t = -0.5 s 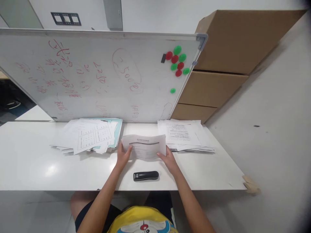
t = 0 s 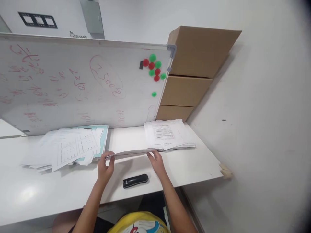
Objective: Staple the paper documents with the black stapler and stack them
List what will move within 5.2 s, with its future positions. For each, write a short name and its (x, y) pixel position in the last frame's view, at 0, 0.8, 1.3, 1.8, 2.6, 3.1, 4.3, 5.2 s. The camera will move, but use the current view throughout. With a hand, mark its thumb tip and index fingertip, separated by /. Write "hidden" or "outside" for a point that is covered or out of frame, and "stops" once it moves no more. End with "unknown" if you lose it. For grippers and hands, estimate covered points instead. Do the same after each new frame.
black stapler: (136, 181) (136, 181) (136, 180) (137, 177) (138, 178) (139, 178) (137, 177) (130, 184)
white forms with dark header stripe: (131, 154) (137, 162) (154, 158) (164, 179) (170, 181) (172, 184) (167, 184) (170, 134)
left hand: (113, 158)/(112, 155) (117, 164)/(114, 165) (133, 181)/(132, 174) (138, 180)/(140, 172) (139, 181)/(140, 173) (139, 181)/(140, 173) (141, 180)/(148, 176) (94, 155)/(88, 146)
right hand: (148, 153)/(145, 153) (153, 164)/(151, 160) (169, 165)/(166, 161) (178, 180)/(175, 179) (186, 182)/(183, 181) (187, 183)/(185, 183) (183, 185)/(180, 183) (184, 141)/(183, 137)

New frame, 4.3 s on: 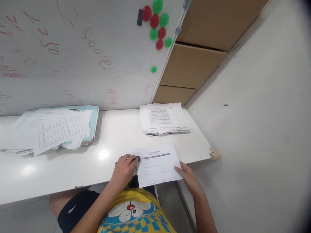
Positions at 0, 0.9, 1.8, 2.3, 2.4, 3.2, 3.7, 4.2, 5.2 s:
black stapler: (128, 161) (121, 170) (121, 170) (121, 170) (121, 170) (121, 170) (121, 170) (131, 162) (131, 163)
white forms with dark header stripe: (158, 165) (164, 118) stops
white sheets with printed tables: (60, 131) (57, 132) (116, 147) (131, 144) (127, 146) (128, 143) (155, 160) (163, 168) (160, 166)
left hand: (133, 164)/(140, 159) (80, 141)/(72, 131) (84, 160)/(83, 148) (85, 146)/(89, 145) (102, 147)/(105, 145) (111, 144)/(110, 136) (119, 160)/(123, 156) (133, 166)/(133, 160) (129, 165)/(133, 153)
right hand: (174, 166)/(171, 164) (179, 125)/(178, 121) (132, 145)/(132, 140) (144, 143)/(144, 138) (141, 142)/(140, 138) (145, 141)/(146, 136) (174, 155)/(175, 152) (175, 161)/(176, 161) (173, 156)/(172, 156)

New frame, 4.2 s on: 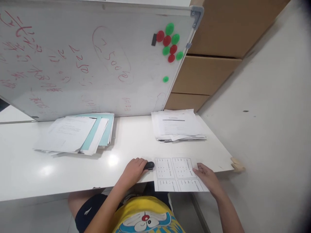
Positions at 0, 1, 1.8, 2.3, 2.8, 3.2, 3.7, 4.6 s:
black stapler: (146, 166) (145, 167) (141, 170) stops
white sheets with printed tables: (179, 174) (174, 173) (178, 126) stops
white sheets with paragraphs of text: (67, 134) (67, 134) (68, 136) (96, 147) (116, 144) (134, 141) (137, 140) (140, 142)
white sheet with black edge marks and faint writing: hidden hidden hidden hidden (136, 129) (146, 130) (146, 125) (144, 126)
left hand: (148, 170)/(147, 165) (144, 168)/(147, 157) (80, 153)/(79, 145) (123, 159)/(130, 153) (99, 159)/(94, 147) (110, 148)/(100, 140) (109, 140)/(108, 139) (117, 143)/(115, 138)
right hand: (191, 169)/(192, 169) (189, 163)/(188, 163) (193, 127)/(198, 119) (138, 149)/(134, 145) (144, 142)/(143, 136) (156, 137)/(157, 133) (164, 136)/(163, 133) (164, 138)/(163, 136)

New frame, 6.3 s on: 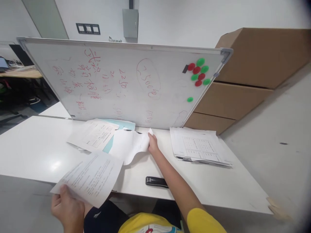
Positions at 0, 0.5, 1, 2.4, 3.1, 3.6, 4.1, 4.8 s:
black stapler: (157, 182) (157, 182) (157, 182) (163, 179) (161, 178) (160, 177) (160, 182) (160, 182)
white sheets with paragraphs of text: (91, 177) (104, 174) (121, 174) (201, 199) (200, 198) (199, 197) (206, 146) (201, 141)
left hand: (69, 180)/(68, 179) (90, 180)/(86, 180) (103, 177)/(101, 174) (166, 182)/(164, 176) (170, 185)/(179, 178) (168, 185)/(180, 180) (125, 165)/(129, 157) (105, 151)/(106, 145)
right hand: (148, 133)/(149, 134) (152, 140)/(155, 134) (140, 170)/(136, 159) (215, 199)/(212, 198) (215, 196)/(209, 194) (219, 196)/(213, 194) (222, 145)/(219, 145) (154, 163)/(151, 149)

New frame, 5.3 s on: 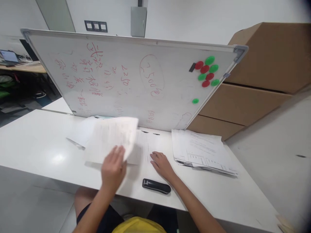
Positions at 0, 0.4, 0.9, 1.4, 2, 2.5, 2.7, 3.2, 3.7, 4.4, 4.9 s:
black stapler: (156, 186) (156, 186) (156, 186) (156, 186) (156, 186) (150, 183) (158, 182) (157, 179) stops
white sheet with black edge marks and faint writing: (146, 146) (150, 135) (146, 133) hidden hidden hidden hidden hidden hidden hidden hidden
cream printed form: (113, 140) (138, 150) (144, 150) (143, 138) (144, 146) (205, 185) (214, 215) (212, 219) (218, 224) (208, 221) (207, 221)
left hand: (123, 160)/(126, 150) (153, 171)/(155, 158) (124, 142)/(120, 135) (122, 143)/(119, 144) (119, 155)/(115, 156) (151, 181)/(153, 167) (158, 187)/(162, 177) (158, 183)/(159, 176) (158, 182)/(159, 174) (158, 182)/(160, 174) (168, 185)/(177, 184)
right hand: (153, 161)/(149, 156) (160, 154)/(160, 146) (162, 155)/(163, 145) (158, 143)/(163, 134) (167, 147)/(168, 147) (229, 202)/(229, 197) outside/(240, 232) outside/(240, 232) outside outside/(238, 230) outside/(234, 228)

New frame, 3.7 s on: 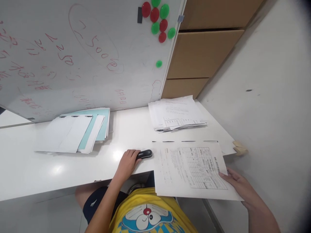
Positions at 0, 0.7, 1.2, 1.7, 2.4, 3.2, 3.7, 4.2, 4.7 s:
cream printed form: (191, 170) (183, 172) (183, 172) (182, 171) (176, 115) stops
mostly blank sheets with black edge marks: (64, 133) (64, 133) (64, 133) (64, 133) (64, 133) (76, 141) (115, 141) (122, 134) (126, 135)
left hand: (141, 159)/(141, 152) (140, 158)/(141, 151) (148, 158)/(155, 153) (146, 160)/(154, 153) (88, 167)/(85, 157) (101, 151)/(104, 145) (107, 158)/(105, 149) (96, 159)/(94, 153) (95, 157)/(97, 155)
right hand: (218, 172)/(216, 168) (210, 170)/(207, 166) (209, 170)/(204, 166) (213, 169)/(208, 165) (197, 110)/(200, 105) (136, 144)/(134, 140) (135, 136)/(135, 134) (143, 128)/(144, 127) (150, 129)/(151, 127)

